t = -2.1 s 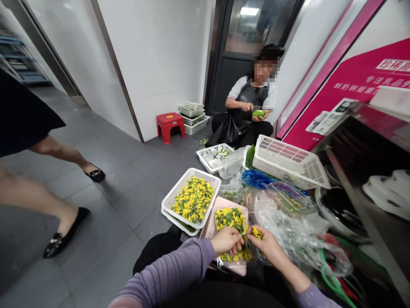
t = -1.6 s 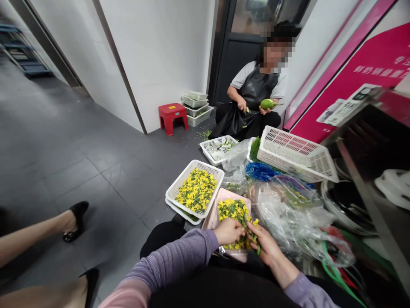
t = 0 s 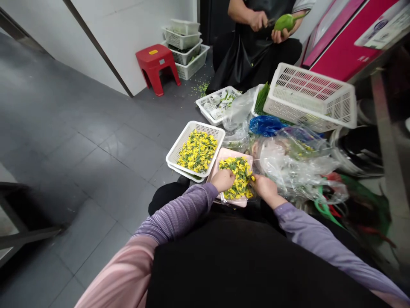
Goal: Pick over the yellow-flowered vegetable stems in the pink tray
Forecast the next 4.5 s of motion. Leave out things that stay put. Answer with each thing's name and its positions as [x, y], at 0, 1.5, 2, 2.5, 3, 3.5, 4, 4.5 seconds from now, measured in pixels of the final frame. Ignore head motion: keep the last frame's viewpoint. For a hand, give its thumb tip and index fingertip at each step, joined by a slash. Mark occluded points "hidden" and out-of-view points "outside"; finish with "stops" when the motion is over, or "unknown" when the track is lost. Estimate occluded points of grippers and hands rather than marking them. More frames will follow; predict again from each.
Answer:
bunch of yellow-flowered stems: [253, 180] [256, 187] [256, 179] [252, 157] [250, 173] [244, 187] [252, 183] [253, 184]
left hand: [233, 177]/[234, 179] [242, 188]/[244, 194] [241, 197]/[238, 200] [240, 198]/[238, 200] [236, 189]/[237, 190] [239, 184]/[239, 189] [241, 187]/[241, 193] [242, 188]/[245, 195]
right hand: [252, 181]/[252, 180] [249, 180]/[251, 186] [248, 169]/[249, 171] [244, 159]/[246, 159] [247, 174]/[249, 176] [239, 188]/[240, 189] [246, 182]/[251, 183] [249, 183]/[251, 183]

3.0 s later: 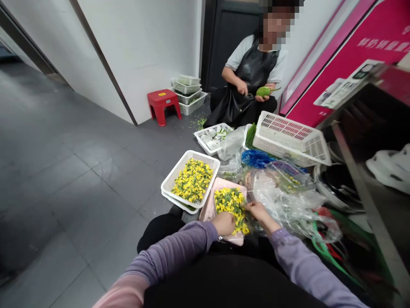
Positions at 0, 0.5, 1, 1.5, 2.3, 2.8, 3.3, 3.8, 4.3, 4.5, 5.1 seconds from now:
bunch of yellow-flowered stems: [247, 206] [242, 222] [249, 217] [251, 219] [242, 202] [247, 216] [249, 215] [251, 216] [269, 209] [247, 207] [255, 212]
left hand: [234, 223]/[235, 224] [237, 218]/[237, 224] [239, 221]/[239, 228] [240, 223]/[243, 231] [232, 225]/[231, 229] [237, 223]/[238, 229] [238, 222]/[238, 227] [241, 223]/[242, 226] [237, 221]/[233, 224] [236, 225]/[235, 227] [243, 220]/[243, 225]
right hand: [244, 207]/[246, 209] [237, 223]/[238, 223] [244, 216]/[248, 217] [247, 217]/[249, 217] [241, 206]/[242, 206] [242, 219]/[242, 220] [243, 215]/[243, 214] [244, 215]/[245, 215] [263, 209]/[260, 205] [251, 210]/[247, 204] [249, 216]/[249, 214]

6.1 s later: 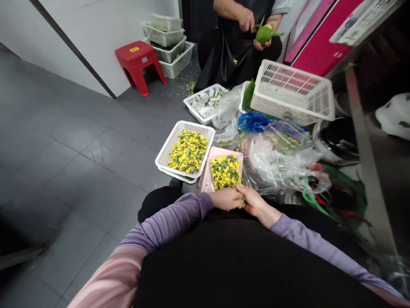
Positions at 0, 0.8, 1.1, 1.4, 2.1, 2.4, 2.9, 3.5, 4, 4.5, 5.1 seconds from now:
bunch of yellow-flowered stems: [242, 196] [240, 174] [247, 177] [244, 185] [238, 170] [244, 179] [245, 185] [268, 179] [236, 181] [245, 178] [253, 178]
left hand: [241, 202]/[240, 209] [228, 181]/[228, 185] [235, 183]/[239, 186] [235, 189]/[237, 193] [228, 186]/[227, 189] [234, 178]/[235, 182] [237, 182]/[238, 188] [230, 189]/[232, 192] [229, 192]/[230, 194] [233, 178]/[234, 177] [230, 182]/[232, 182]
right hand: [235, 183]/[236, 189] [236, 176]/[235, 173] [242, 178]/[240, 177] [240, 182]/[238, 182] [236, 172]/[234, 169] [242, 178]/[238, 175] [245, 184]/[239, 179] [263, 174]/[260, 175] [231, 176]/[235, 176] [241, 178]/[239, 175] [248, 173]/[247, 174]

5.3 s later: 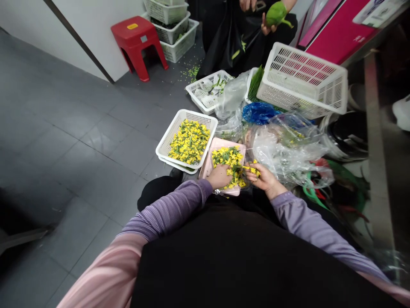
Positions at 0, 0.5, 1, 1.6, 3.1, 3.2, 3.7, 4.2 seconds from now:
bunch of yellow-flowered stems: [254, 171] [249, 175] [247, 172] [237, 174] [251, 183] [253, 180] [250, 179] [259, 169]
left hand: [231, 176]/[232, 170] [240, 178]/[235, 185] [235, 186]/[238, 190] [229, 183]/[233, 183] [240, 178]/[238, 181] [238, 177]/[237, 178] [240, 179]/[239, 180] [233, 175]/[235, 174]
right hand: [249, 167]/[249, 167] [246, 165]/[246, 170] [240, 171]/[242, 172] [236, 174]/[238, 173] [242, 183]/[241, 181] [243, 181]/[242, 178] [242, 181]/[241, 179] [251, 172]/[247, 168]

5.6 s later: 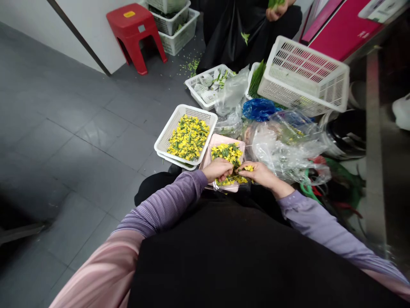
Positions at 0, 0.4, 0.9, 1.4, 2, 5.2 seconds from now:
bunch of yellow-flowered stems: [249, 169] [245, 172] [231, 179] [251, 175] [256, 171] hidden
right hand: [238, 172]/[237, 170] [237, 170]/[234, 169] [230, 183]/[233, 180] [247, 180]/[248, 179] [246, 177]/[246, 176] [237, 146]/[230, 139]

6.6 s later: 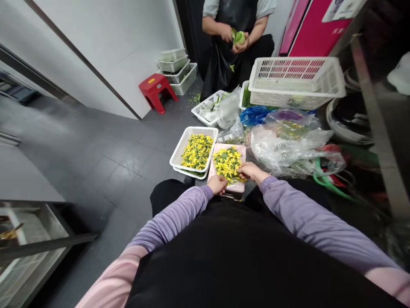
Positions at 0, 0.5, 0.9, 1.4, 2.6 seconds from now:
small bunch of yellow-flowered stems: hidden [239, 167] [241, 158] [241, 161] [245, 162]
left hand: [228, 181]/[228, 183] [237, 171]/[237, 172] [239, 161]/[237, 162] [239, 161]/[237, 163] [242, 165]/[241, 170]
right hand: [236, 171]/[237, 169] [238, 166]/[241, 164] [241, 157]/[239, 154] [241, 159]/[240, 157] [245, 161]/[244, 160]

